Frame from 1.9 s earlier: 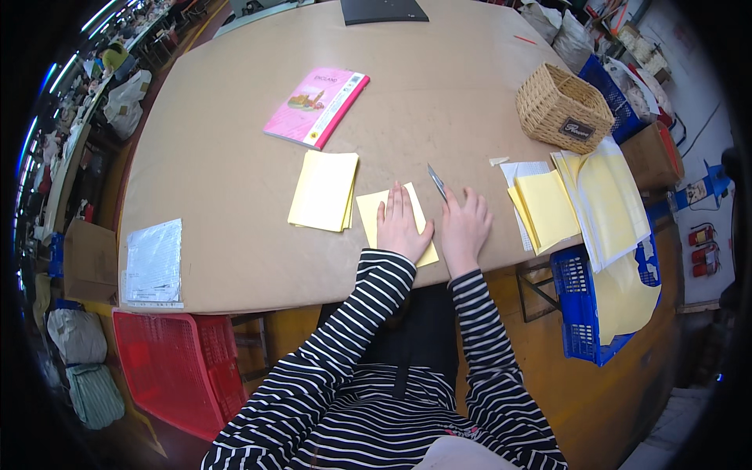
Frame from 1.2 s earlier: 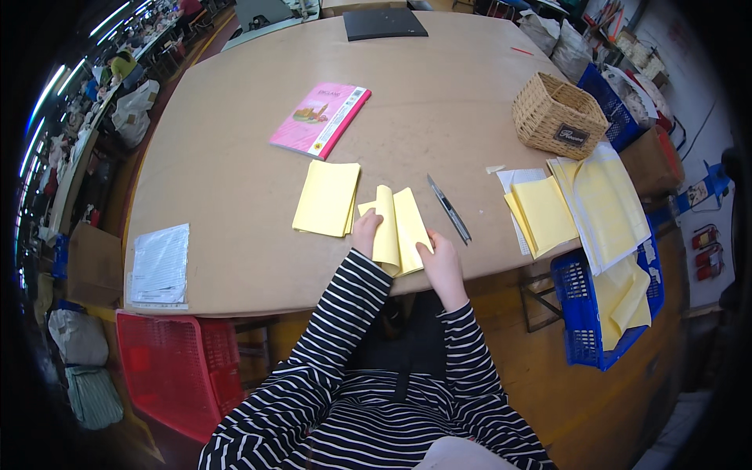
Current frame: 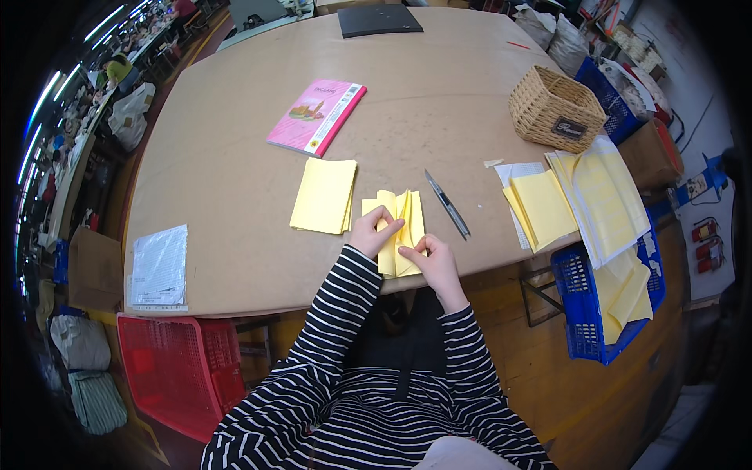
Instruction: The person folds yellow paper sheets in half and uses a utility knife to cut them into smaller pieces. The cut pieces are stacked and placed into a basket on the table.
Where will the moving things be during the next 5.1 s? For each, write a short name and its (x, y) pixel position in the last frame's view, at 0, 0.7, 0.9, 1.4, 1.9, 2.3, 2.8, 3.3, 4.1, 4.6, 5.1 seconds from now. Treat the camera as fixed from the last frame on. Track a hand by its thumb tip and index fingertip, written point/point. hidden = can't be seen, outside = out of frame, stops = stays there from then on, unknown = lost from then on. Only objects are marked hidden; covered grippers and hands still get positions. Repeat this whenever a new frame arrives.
small yellow paper sheets: (397, 231) (393, 228) (405, 220) (392, 204) (319, 188) (298, 189) (301, 185) (331, 189) hidden hidden hidden
stack of cut yellow paper: (324, 195) (324, 195) (324, 195) (324, 195) (324, 195) (324, 195) (324, 195) (345, 195) (328, 251) (322, 235) (494, 163)
large yellow paper sheets: (541, 208) (541, 208) (541, 208) (541, 208) (541, 208) (548, 204) (442, 218) (433, 222) stops
left hand: (398, 222)/(388, 227) (374, 230)/(361, 214) (386, 227)/(351, 206) (360, 218)/(352, 203) (317, 220)/(311, 203) (349, 244)/(351, 234) (297, 192)/(267, 187) (322, 202)/(305, 163) (327, 251)/(322, 233) (327, 246)/(324, 236) (337, 247)/(340, 240)
right hand: (405, 250)/(417, 256) (417, 235)/(418, 229) (424, 240)/(440, 215) (419, 245)/(434, 218) (446, 242)/(458, 224) (530, 223)/(535, 213) (421, 260)/(422, 245) (417, 267)/(414, 249) (344, 243)/(347, 220) (340, 255)/(353, 228) (504, 190)/(541, 156)

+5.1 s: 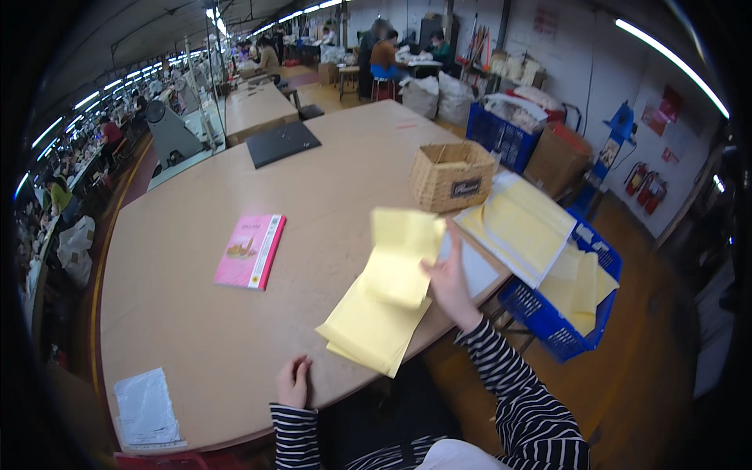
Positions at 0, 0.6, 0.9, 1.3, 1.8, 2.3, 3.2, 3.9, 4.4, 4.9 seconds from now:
stack of cut yellow paper: (403, 253) (455, 155) (452, 156) stops
large yellow paper sheets: (371, 327) (371, 327) (371, 327) (371, 327) (371, 327) (362, 333) (346, 340) (329, 349) (346, 351) (343, 337)
left hand: (302, 363)/(303, 357) (305, 368)/(307, 365) (303, 370)/(305, 367) (302, 370)/(304, 368) (308, 365)/(308, 361) (338, 345)/(313, 327) (318, 351)/(310, 344) (319, 351)/(316, 344) (334, 355)/(328, 342) (335, 347)/(333, 336)
right hand: (423, 269)/(443, 228) (468, 157)/(470, 152) (459, 155)/(465, 155) (462, 162)/(463, 163) (417, 225)/(416, 214) (399, 319)/(404, 294) (379, 331)/(382, 315) (355, 356)/(360, 334) (351, 357)/(349, 342) (347, 354)/(351, 337)

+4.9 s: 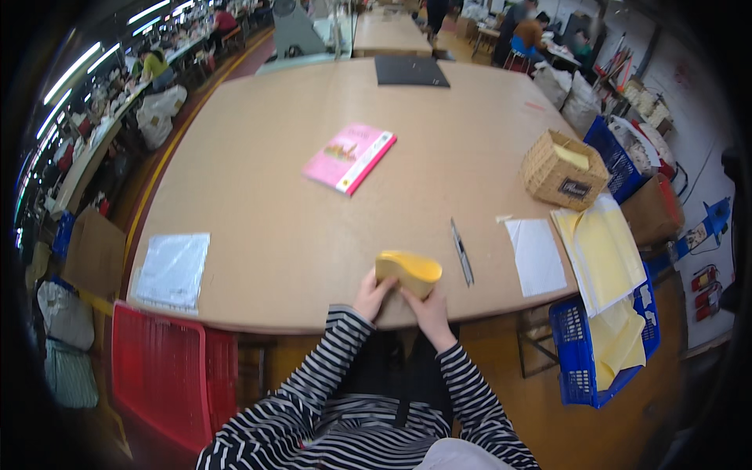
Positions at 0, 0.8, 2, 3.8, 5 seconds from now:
utility knife: (462, 253) (462, 253) (497, 255) (416, 259) (442, 317)
large yellow paper sheets: (409, 271) (409, 269) (398, 264) (403, 268) (394, 254)
left hand: (394, 278)/(397, 267) (387, 265)/(390, 263) (379, 262)/(377, 261) (383, 262)/(378, 266) (375, 251)/(374, 249)
right hand: (402, 290)/(413, 276) (419, 278)/(425, 263) (498, 257)/(483, 259) (430, 265)/(426, 253) (444, 327)/(440, 311)

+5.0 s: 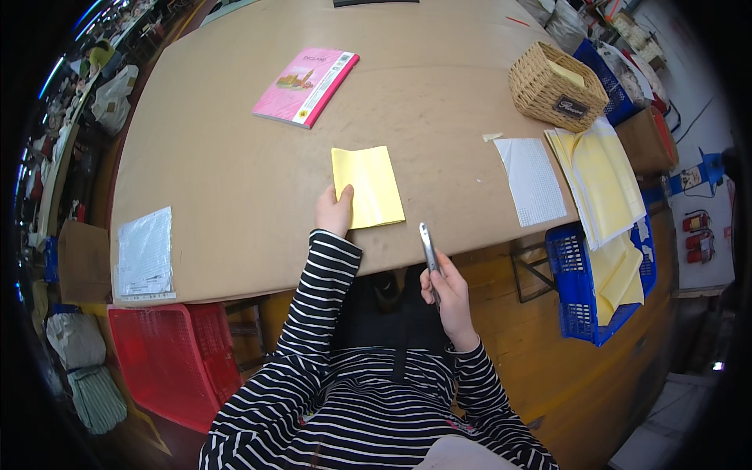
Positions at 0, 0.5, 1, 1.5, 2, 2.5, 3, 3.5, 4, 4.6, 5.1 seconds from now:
utility knife: (430, 256) (404, 260) (415, 270) (412, 261) (416, 257) (414, 221) (413, 209) (410, 199) (406, 182) (443, 163) (438, 185)
large yellow paper sheets: (369, 187) (358, 197) (375, 202) (370, 199) (371, 201) (371, 201) (371, 198) stops
left hand: (347, 185)/(347, 183) (338, 197)/(342, 195) (355, 206)/(345, 200) (398, 200)/(391, 179) (395, 198)/(391, 173) (394, 198)/(390, 172) (392, 196)/(386, 170) (390, 196)/(385, 170) (391, 195)/(386, 169) (391, 193)/(386, 168) (399, 200)/(379, 171)
right hand: (434, 267)/(428, 248) (411, 273)/(415, 289) (416, 281)/(417, 263) (421, 281)/(420, 262) (424, 277)/(424, 258) (424, 239)/(423, 222) (423, 226)/(422, 210) (422, 219)/(418, 201) (412, 198)/(412, 182) (444, 186)/(446, 171) (445, 197)/(450, 187)

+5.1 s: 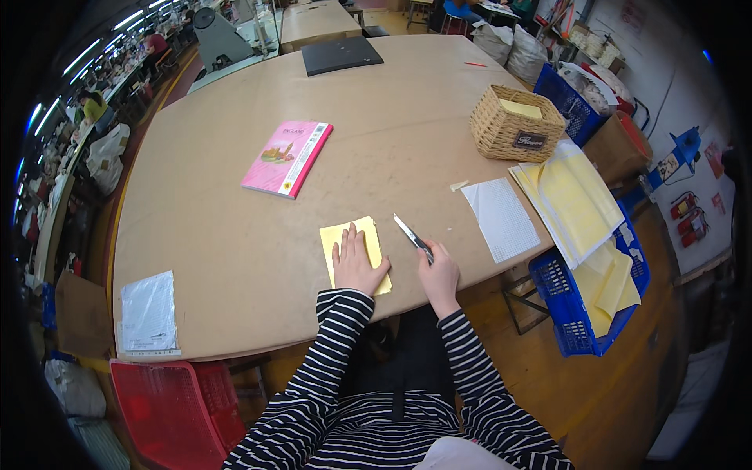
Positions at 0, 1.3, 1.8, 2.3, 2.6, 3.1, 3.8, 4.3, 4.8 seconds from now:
utility knife: (415, 239) (423, 278) (440, 279) (458, 255) (439, 269) (421, 260) (408, 273) (411, 283) (410, 286)
large yellow paper sheets: (355, 253) (365, 262) (369, 265) (393, 281) (383, 263) (373, 259) (337, 239) (340, 244) (340, 245)
left hand: (381, 256)/(360, 232) (383, 269)/(371, 276) (355, 261)/(331, 249) (363, 281)/(372, 282) (341, 268)/(332, 244) (365, 278)/(354, 253) (322, 248)/(323, 247) (327, 253)/(324, 254) (327, 254)/(324, 256)
right hand: (422, 249)/(426, 239) (429, 295)/(430, 277) (438, 296)/(444, 278) (463, 258)/(417, 259) (410, 278)/(407, 269) (396, 276)/(403, 260) (427, 297)/(422, 272) (431, 307)/(422, 286) (431, 308)/(423, 286)

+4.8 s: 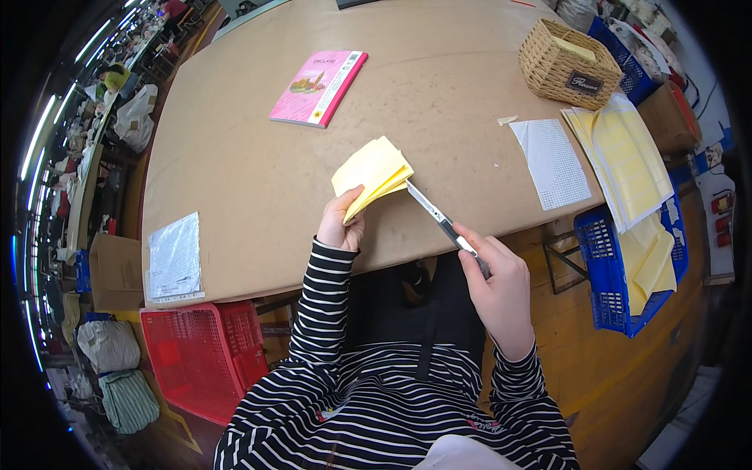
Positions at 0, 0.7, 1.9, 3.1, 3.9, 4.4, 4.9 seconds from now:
utility knife: (447, 224) (440, 241) (434, 237) (481, 236) (480, 168) (493, 171) (493, 171)
large yellow paper sheets: (372, 176) (376, 184) (378, 183) (379, 177) (390, 188) (380, 184) (387, 195)
left hand: (358, 186)/(354, 188) (371, 194)/(358, 178) (402, 192)/(397, 164) (414, 210)/(407, 190) (391, 200)/(355, 165) (374, 198)/(352, 174) (369, 203)/(364, 180)
right hand: (469, 253)/(462, 226) (450, 258)/(450, 241) (442, 261)/(444, 244) (485, 230)/(478, 258) (482, 177)/(486, 165) (388, 203)/(413, 177) (396, 198)/(405, 182)

